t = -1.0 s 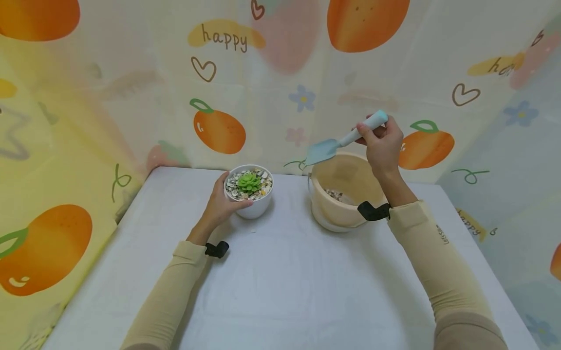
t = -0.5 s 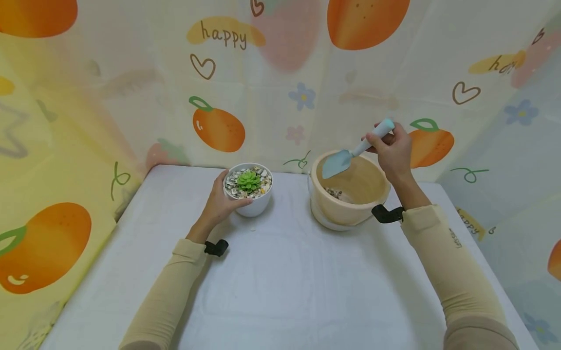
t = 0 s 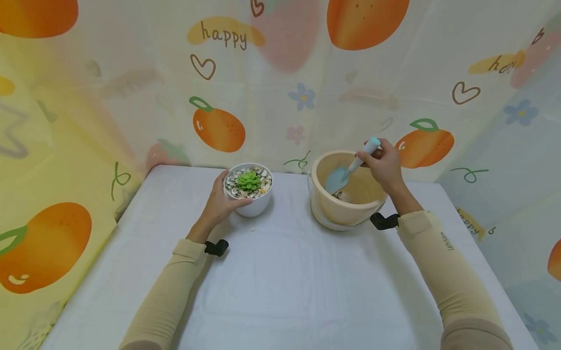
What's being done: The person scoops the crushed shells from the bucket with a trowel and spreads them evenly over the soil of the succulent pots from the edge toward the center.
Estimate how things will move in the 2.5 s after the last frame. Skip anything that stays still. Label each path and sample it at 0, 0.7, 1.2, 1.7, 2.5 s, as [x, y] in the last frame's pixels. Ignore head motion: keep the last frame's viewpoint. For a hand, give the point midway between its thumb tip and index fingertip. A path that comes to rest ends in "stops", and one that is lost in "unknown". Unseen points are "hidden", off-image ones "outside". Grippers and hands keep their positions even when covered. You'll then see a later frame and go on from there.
light blue trowel: [353, 166] [347, 177] [352, 179] [355, 183] [358, 185]
right hand: [354, 150] [346, 166] [356, 169] [366, 168] [376, 172]

